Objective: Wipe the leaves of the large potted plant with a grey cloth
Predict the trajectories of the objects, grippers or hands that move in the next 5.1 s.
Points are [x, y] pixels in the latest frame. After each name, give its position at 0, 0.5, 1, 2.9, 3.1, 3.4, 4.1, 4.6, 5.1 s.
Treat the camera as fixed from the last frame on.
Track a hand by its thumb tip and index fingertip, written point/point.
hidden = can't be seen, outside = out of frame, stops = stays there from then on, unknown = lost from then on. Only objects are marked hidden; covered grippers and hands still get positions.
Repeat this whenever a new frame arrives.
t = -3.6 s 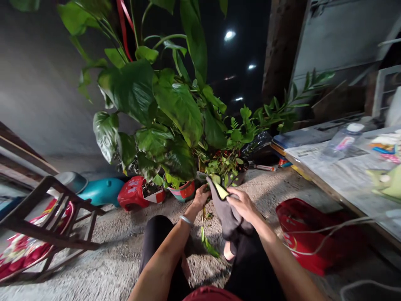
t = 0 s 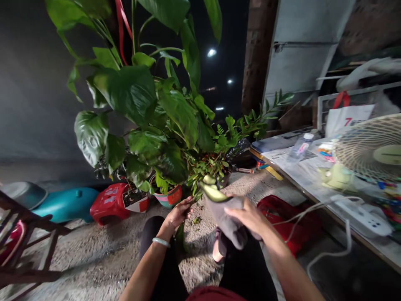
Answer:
grey and yellow cloth: [224, 211] [215, 208] hidden [238, 184] [234, 190] [226, 200] [194, 227] [190, 231] [196, 191]
left hand: [191, 205]/[191, 198] [189, 198]/[194, 198] [194, 204]/[195, 200] [187, 205]/[185, 204] [186, 203]/[184, 203] [185, 203]/[184, 204] [184, 208]/[184, 209] [176, 201]/[180, 206] [175, 186]/[177, 178]
right hand: [222, 207]/[216, 199] [218, 199]/[212, 193] unknown

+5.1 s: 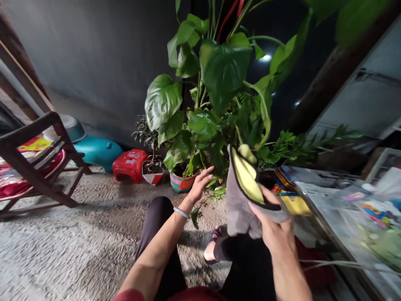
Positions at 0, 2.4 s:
grey and yellow cloth: [246, 192] [200, 152]
left hand: [211, 177]/[212, 170] [175, 164]/[182, 161]
right hand: [247, 198]/[248, 186] [204, 165]/[204, 154]

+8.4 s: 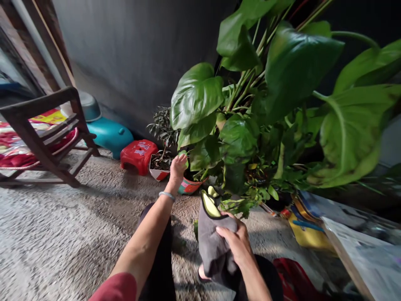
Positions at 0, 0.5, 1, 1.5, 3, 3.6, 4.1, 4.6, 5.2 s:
grey and yellow cloth: [216, 235] [210, 205] [205, 198] [207, 218] [202, 198] [228, 167] [279, 264] outside outside
left hand: [179, 154]/[186, 155] [198, 169]/[196, 170] unknown
right hand: [219, 228]/[218, 218] [217, 204]/[216, 191] [208, 193]/[209, 183] [203, 216]/[206, 196] [213, 193]/[204, 171] [231, 192]/[225, 165] [298, 284]/[292, 252] outside outside

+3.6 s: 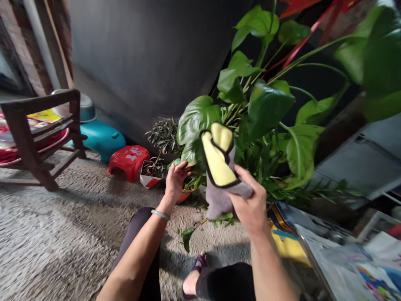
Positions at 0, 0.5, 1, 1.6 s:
grey and yellow cloth: [222, 171] [259, 253] [361, 225] [348, 230]
left hand: [176, 160]/[186, 163] [197, 181]/[197, 180] unknown
right hand: [224, 190]/[220, 170] [272, 268]/[269, 243] [371, 249]/[364, 221] [346, 241]/[350, 221]

